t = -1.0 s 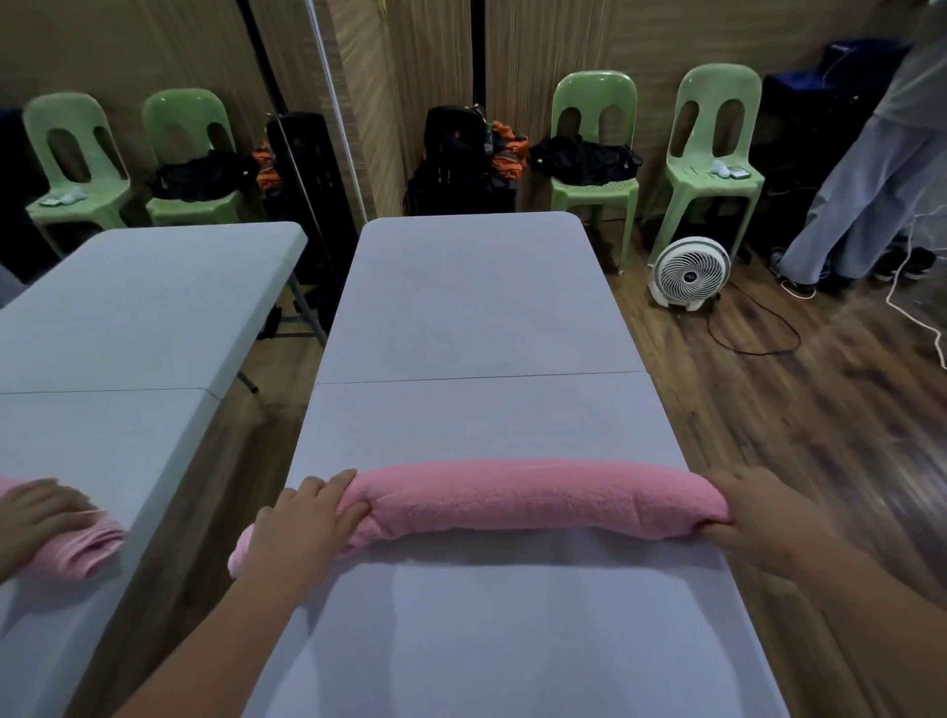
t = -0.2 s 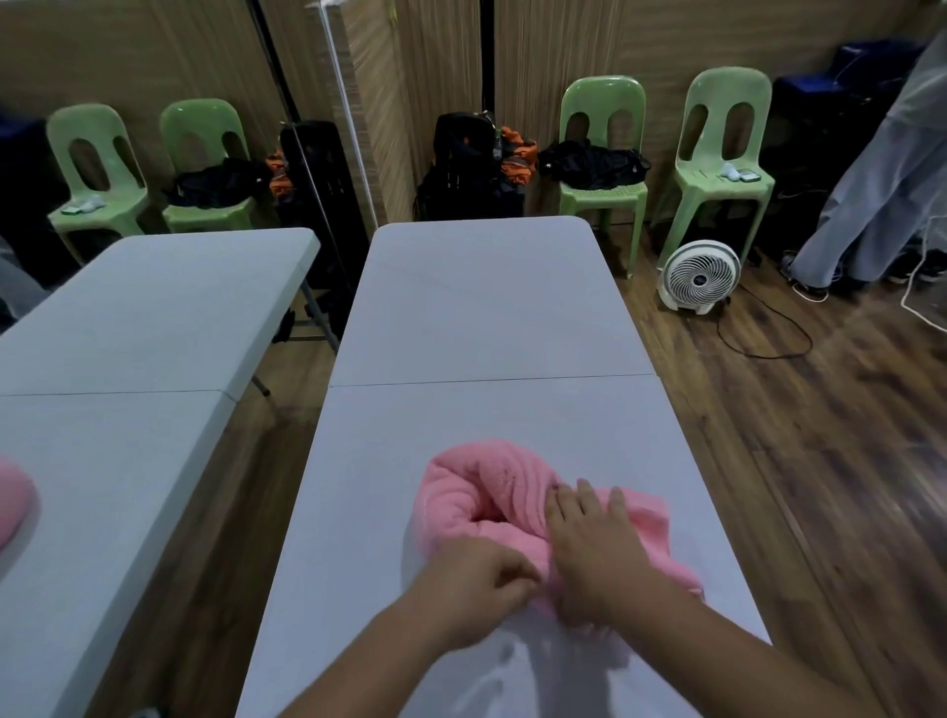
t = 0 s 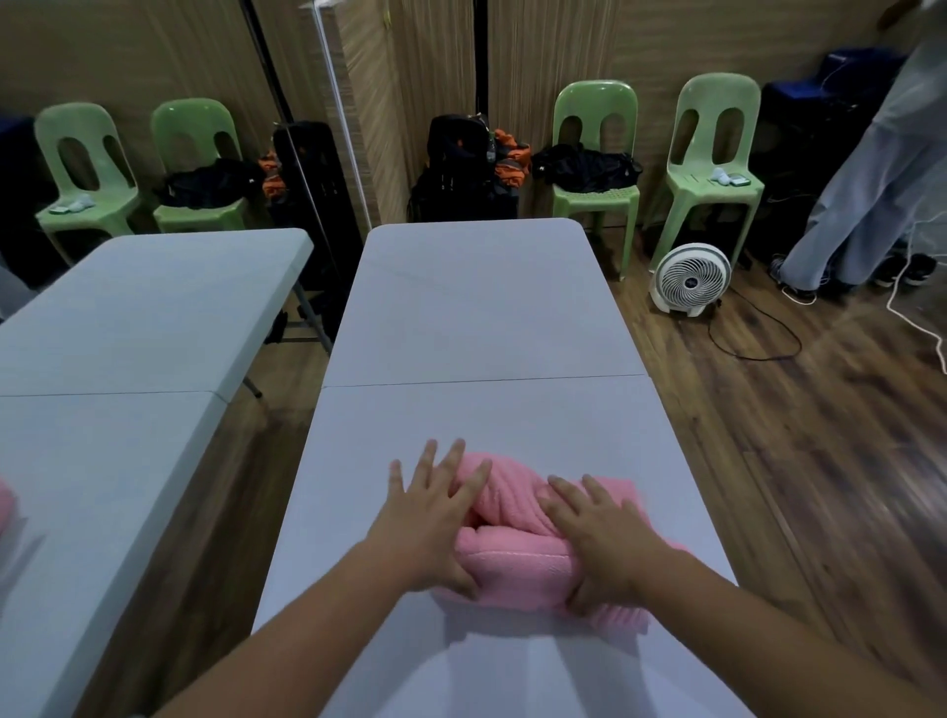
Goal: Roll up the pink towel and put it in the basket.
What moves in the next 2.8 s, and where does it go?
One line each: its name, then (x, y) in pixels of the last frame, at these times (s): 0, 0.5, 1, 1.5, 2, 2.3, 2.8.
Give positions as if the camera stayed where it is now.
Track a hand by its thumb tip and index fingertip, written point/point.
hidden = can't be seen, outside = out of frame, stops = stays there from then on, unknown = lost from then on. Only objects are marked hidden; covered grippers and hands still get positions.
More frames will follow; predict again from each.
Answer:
pink towel: (518, 536) (538, 430) outside outside outside outside outside
left hand: (481, 590)/(488, 461) (495, 469)/(489, 369) outside outside outside outside outside
right hand: (575, 609)/(541, 494) (596, 492)/(581, 401) outside outside outside outside outside

